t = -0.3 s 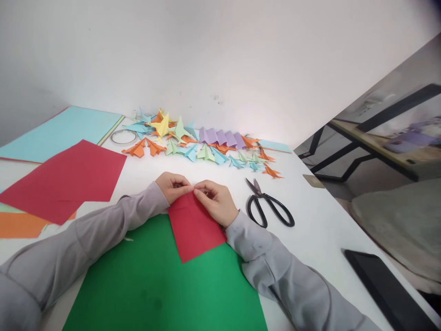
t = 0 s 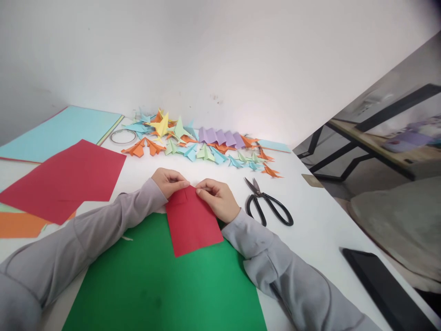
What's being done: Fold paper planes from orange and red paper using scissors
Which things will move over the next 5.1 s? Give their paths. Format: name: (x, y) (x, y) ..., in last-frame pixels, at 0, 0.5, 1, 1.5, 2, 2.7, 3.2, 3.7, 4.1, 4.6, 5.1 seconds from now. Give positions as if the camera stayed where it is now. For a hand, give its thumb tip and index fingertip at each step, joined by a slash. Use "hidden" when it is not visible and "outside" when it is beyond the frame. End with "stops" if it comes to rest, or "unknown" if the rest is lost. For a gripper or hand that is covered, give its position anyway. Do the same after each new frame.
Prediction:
small folded red paper: (192, 221) (190, 220) (199, 232) (201, 233) (197, 234) (192, 233) (198, 217) (188, 231) (187, 229) (192, 205) (189, 216)
left hand: (192, 184)/(187, 186) (190, 184)/(186, 184) (189, 194)/(189, 198) (189, 193)/(188, 195) (192, 195)/(190, 200) (190, 194)/(190, 201) (183, 186)/(182, 194) (198, 197)/(195, 202) (198, 194)/(195, 199) (193, 178)/(189, 180) (194, 172)/(185, 186)
right hand: (196, 191)/(195, 194) (199, 186)/(200, 189) (191, 196)/(194, 200) (194, 197)/(198, 199) (193, 190)/(196, 197) (194, 186)/(200, 193) (209, 175)/(213, 183) (201, 178)/(201, 192) (198, 182)/(202, 193) (200, 180)/(200, 187) (195, 186)/(196, 193)

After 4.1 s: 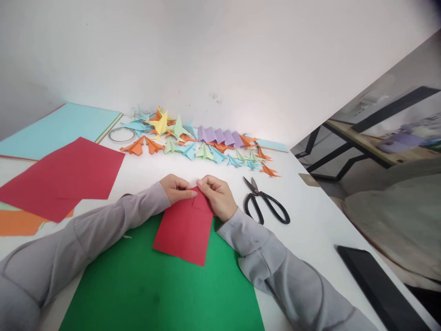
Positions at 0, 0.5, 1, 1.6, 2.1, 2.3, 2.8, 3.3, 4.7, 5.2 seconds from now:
small folded red paper: (186, 227) (191, 203) (187, 214) (194, 205) (197, 196) (197, 196) (196, 207) (194, 211) (187, 210) (187, 210)
left hand: (197, 193)/(194, 198) (192, 176)/(188, 179) (193, 171)/(184, 185) (191, 183)/(185, 168) (195, 181)/(180, 177) (193, 177)/(179, 177) (185, 185)/(188, 183) (188, 191)/(191, 188) (183, 191)/(190, 183) (183, 191)/(189, 180)
right hand: (197, 180)/(201, 192) (199, 179)/(198, 185) (193, 184)/(195, 192) (199, 180)/(200, 178) (206, 175)/(209, 179) (207, 175)/(210, 179) (201, 182)/(201, 186) (200, 190)/(197, 190) (192, 216)/(185, 195) (192, 216)/(186, 196)

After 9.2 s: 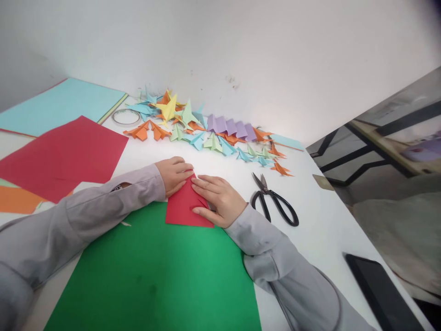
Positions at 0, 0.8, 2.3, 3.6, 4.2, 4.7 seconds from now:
left hand: (185, 181)/(195, 175) (191, 187)/(193, 175) (191, 186)/(193, 175) (192, 189)/(192, 174) stops
right hand: (193, 210)/(189, 187) (193, 210)/(189, 187) (194, 208)/(189, 188) (198, 230)/(200, 196) (178, 204)/(189, 176) (174, 216)/(188, 178)

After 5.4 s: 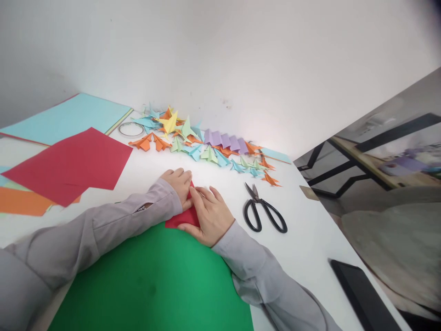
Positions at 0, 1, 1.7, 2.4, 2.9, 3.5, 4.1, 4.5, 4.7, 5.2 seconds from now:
left hand: (194, 197)/(191, 180) (192, 197)/(189, 188) (192, 198)/(189, 192) (178, 183)/(174, 182) (186, 200)/(190, 187) (178, 196)/(192, 188) (180, 197)/(191, 194) (181, 197)/(193, 190) (181, 198)/(194, 191) (182, 200)/(192, 194)
right hand: (176, 227)/(189, 188) (186, 203)/(189, 184) (187, 194)/(189, 176) (191, 193)/(184, 186) (191, 193)/(184, 188) (193, 191)/(184, 187) (193, 191)/(185, 187) (192, 191)/(186, 185) (193, 191)/(187, 183) (188, 194)/(187, 183)

